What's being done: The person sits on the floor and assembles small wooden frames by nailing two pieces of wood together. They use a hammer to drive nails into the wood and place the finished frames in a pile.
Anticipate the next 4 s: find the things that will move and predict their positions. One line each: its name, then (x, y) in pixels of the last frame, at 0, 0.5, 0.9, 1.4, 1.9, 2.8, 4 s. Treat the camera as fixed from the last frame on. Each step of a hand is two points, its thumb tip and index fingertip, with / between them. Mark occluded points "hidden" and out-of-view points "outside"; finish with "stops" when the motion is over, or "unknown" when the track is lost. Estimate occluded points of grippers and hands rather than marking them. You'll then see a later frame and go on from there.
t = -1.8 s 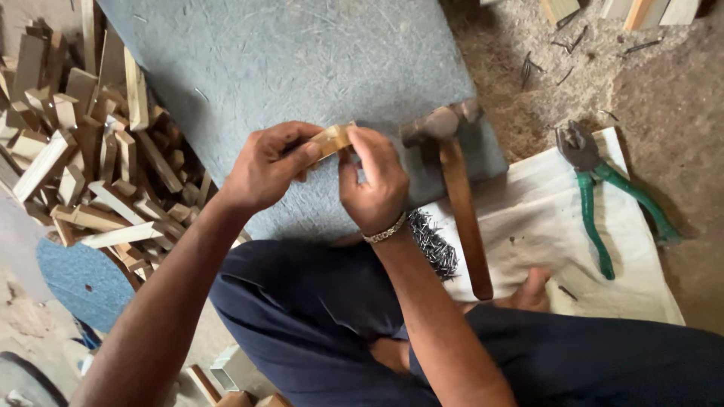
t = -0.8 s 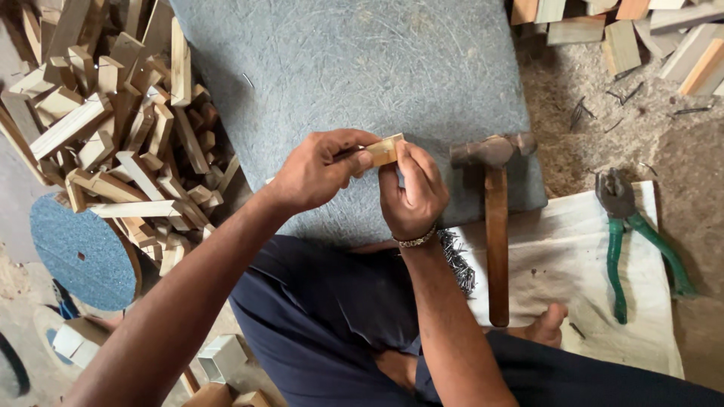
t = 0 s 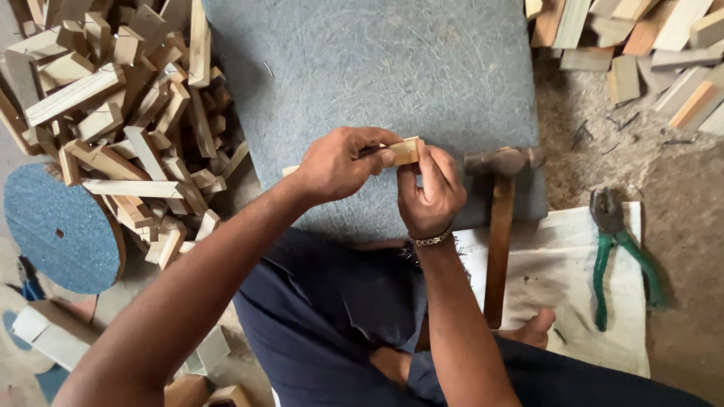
hammer with wooden handle: (501, 220) (501, 220) (501, 220) (479, 236) (452, 222) (515, 211) (443, 304)
small rectangular wooden frame: (368, 156) (366, 154) (371, 152) (363, 151) (372, 137) (376, 159) outside
left hand: (386, 160)/(396, 146) (387, 154)/(397, 140) (395, 153)/(402, 139) (389, 147)/(408, 132) (404, 142)/(415, 129) (386, 171)/(396, 143) (379, 342)/(413, 300)
right hand: (409, 156)/(419, 141) (413, 162)/(429, 118) (492, 207)/(541, 188) (455, 266)/(467, 267) (442, 267)/(482, 237) (473, 245)/(489, 242) outside

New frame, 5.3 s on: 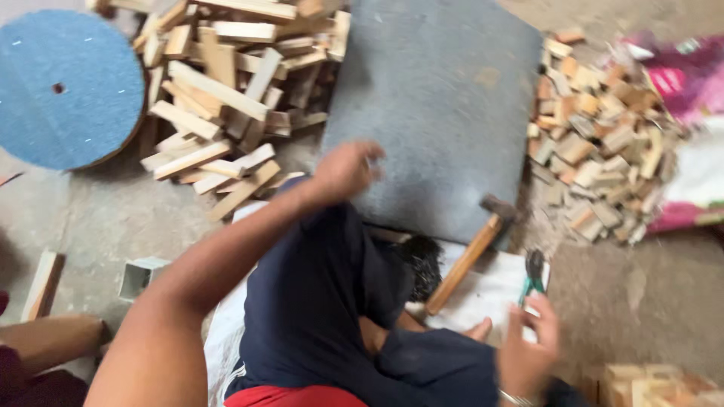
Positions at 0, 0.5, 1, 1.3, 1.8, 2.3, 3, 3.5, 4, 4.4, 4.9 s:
hammer with wooden handle: (469, 256) (459, 237) (467, 242) (463, 243) (464, 249) (464, 271) stops
long tan wooden slat: hidden hidden (247, 14) (347, 123) (417, 140) (386, 160) (382, 163) (395, 172) (392, 165) (398, 162) (403, 165)
small wooden block: hidden hidden hidden hidden hidden hidden (574, 153) (450, 216) (435, 200) (431, 196) (430, 197)
left hand: (378, 174)/(377, 158) (295, 62)/(282, 49) outside (309, 70)/(329, 54) (426, 146)/(432, 125) (414, 173)/(433, 164) (414, 174)/(421, 167) (433, 182)/(437, 169) (427, 193)/(437, 178) stops
right hand: (512, 311)/(528, 303) (433, 270)/(456, 257) (440, 269)/(464, 258) (437, 268)/(470, 258) (434, 275)/(466, 262) (495, 258)/(511, 248) (574, 152)/(573, 146) (445, 214)/(460, 201) (430, 205)/(447, 188) (429, 196)/(441, 180) (429, 201)/(438, 181)

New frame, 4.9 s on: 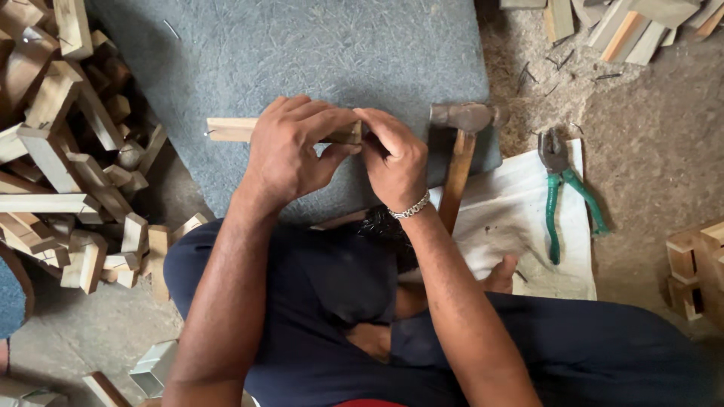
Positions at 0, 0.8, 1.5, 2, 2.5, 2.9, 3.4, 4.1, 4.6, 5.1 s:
hammer with wooden handle: (456, 181) (456, 181) (456, 189) (518, 266) (469, 178) (433, 189) (467, 196) (446, 189) stops
long tan wooden slat: (284, 130) (274, 127) (266, 129) (283, 112) (288, 116) (290, 117) (298, 132) (304, 161) (262, 139) (263, 135)
small wooden block: (360, 136) (356, 134) (337, 141) (350, 125) (350, 134) (352, 132) (262, 40) (199, 157) (199, 164) (208, 168)
small wooden block: hidden hidden hidden hidden hidden hidden hidden hidden outside (465, 151)
left hand: (354, 149)/(353, 119) (348, 146)/(347, 117) (337, 139)/(340, 122) (347, 127)/(345, 122) (350, 133)/(325, 56) (353, 132)/(321, 52) (271, 71)/(249, 19) (309, 203)/(280, 140) (308, 152)/(291, 108) (305, 145)/(285, 101)
right hand: (364, 137)/(360, 107) (367, 134)/(359, 106) (428, 204)/(451, 193) (403, 347)/(423, 315) (411, 256)/(431, 253) (391, 248)/(412, 239) (425, 218)/(455, 198) (378, 180)/(386, 141) outside (462, 132)/(477, 147)

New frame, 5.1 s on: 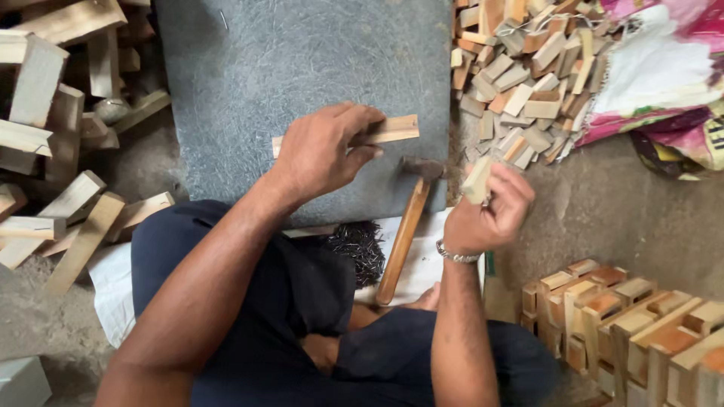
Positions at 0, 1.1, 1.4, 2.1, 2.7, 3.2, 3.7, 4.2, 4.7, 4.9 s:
hammer with wooden handle: (407, 226) (407, 226) (407, 226) (407, 226) (407, 226) (407, 226) (447, 221) (421, 203) (421, 220) (416, 223)
long tan wooden slat: (345, 137) (322, 138) (322, 135) (344, 136) (346, 132) (332, 134) (324, 141) (319, 126) (328, 135) (366, 144)
small wooden block: (279, 150) (257, 134) (257, 130) hidden hidden (274, 130) (264, 136) (257, 117) (262, 133) (411, 158)
small wooden block: (477, 181) (388, 155) (382, 152) (379, 152) (382, 149) (385, 154) (370, 165) (367, 154) (386, 155) (366, 107)
left hand: (377, 153)/(379, 119) (360, 156)/(366, 125) (369, 153)/(378, 130) (376, 156)/(382, 131) (376, 155)/(383, 128) (370, 151)/(379, 128) (375, 153)/(381, 83) (372, 147)/(373, 62) (391, 150)/(390, 129) (355, 127)/(350, 101)
right hand: (475, 169)/(488, 179) (374, 153)/(384, 126) (374, 152)/(380, 127) (373, 151)/(383, 126) (376, 148)/(386, 124) (413, 211)/(448, 198) (430, 272)/(429, 260) (403, 240)/(422, 225) (395, 240)/(402, 232) (393, 237)/(397, 233)

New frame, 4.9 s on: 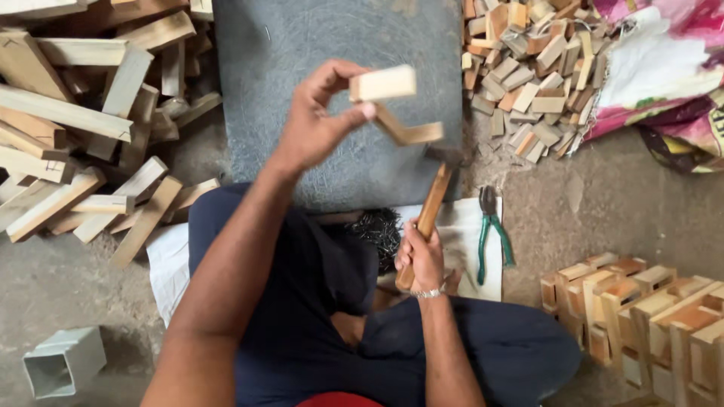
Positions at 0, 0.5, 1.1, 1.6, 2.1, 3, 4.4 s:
hammer with wooden handle: (430, 211) (435, 205) (436, 190) (421, 214) stops
long tan wooden slat: (385, 120) (390, 135) (390, 135) (390, 135) (390, 135) (390, 135) (352, 119)
long pale wooden slat: (62, 112) (62, 112) (51, 61) (235, 125) (384, 197) (349, 116) (335, 121)
small wooden block: (422, 133) (438, 140) (438, 140) (438, 140) (438, 140) (406, 142) (398, 141)
small wooden block: (385, 84) (343, 119) (343, 119) (343, 119) (343, 119) (343, 119) hidden
left hand: (376, 107)/(372, 87) (329, 114)/(338, 85) (159, 93)/(131, 75) (141, 99)/(99, 64) (346, 166)/(326, 146) (347, 124)/(363, 105) (382, 150)/(391, 125)
right hand: (409, 228)/(413, 225) (403, 214)/(409, 216) (403, 203)/(411, 204) (420, 210)/(456, 199) (435, 210)/(433, 197) (406, 150)/(416, 124) (380, 152)/(389, 129)

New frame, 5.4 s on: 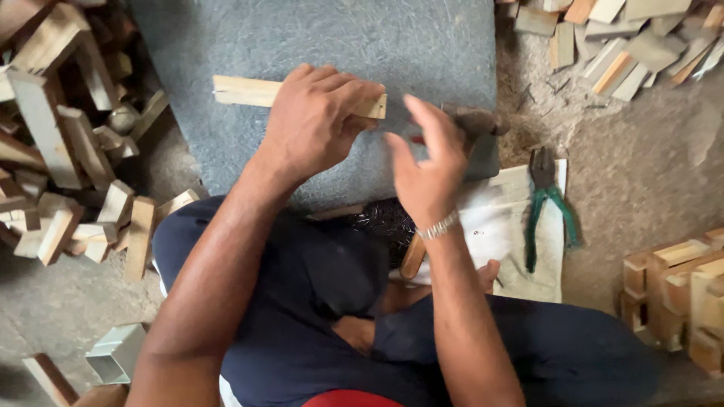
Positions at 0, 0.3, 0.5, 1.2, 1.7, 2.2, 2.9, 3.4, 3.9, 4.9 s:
hammer with wooden handle: (443, 187) (450, 192) (459, 203) (477, 172) (453, 214) (453, 179) stops
long tan wooden slat: (300, 102) (299, 109) (307, 106) (309, 107) (292, 149) (326, 96) (299, 104) (317, 99) (311, 100) (304, 99)
long pale wooden slat: (300, 96) (302, 101) (311, 95) (313, 95) (292, 136) (326, 75) (298, 101) (311, 103) (306, 103) (301, 102)
small wooden block: (374, 118) (358, 131) (355, 135) (346, 135) (277, 118) (242, 78) hidden hidden hidden hidden
small wooden block: hidden (201, 115) (204, 118) (212, 123) (280, 129) (355, 135) (386, 126) (403, 112) (398, 113) hidden
left hand: (369, 126)/(376, 89) (375, 128)/(371, 58) (382, 124)/(364, 28) (379, 109)/(335, 5) (336, 125)/(301, 54) (294, 66)/(257, 33) (365, 131)/(369, 96) (381, 119)/(378, 85) (378, 124)/(375, 88) (372, 119)/(370, 89)
right hand: (392, 139)/(411, 107) (415, 224)/(420, 213) (424, 234)/(432, 221) (425, 233)/(445, 226) (423, 254)/(432, 238) (395, 163)/(438, 119) (379, 119)/(383, 81) (374, 117)/(386, 80) (376, 113)/(384, 80) (369, 109)/(385, 75)

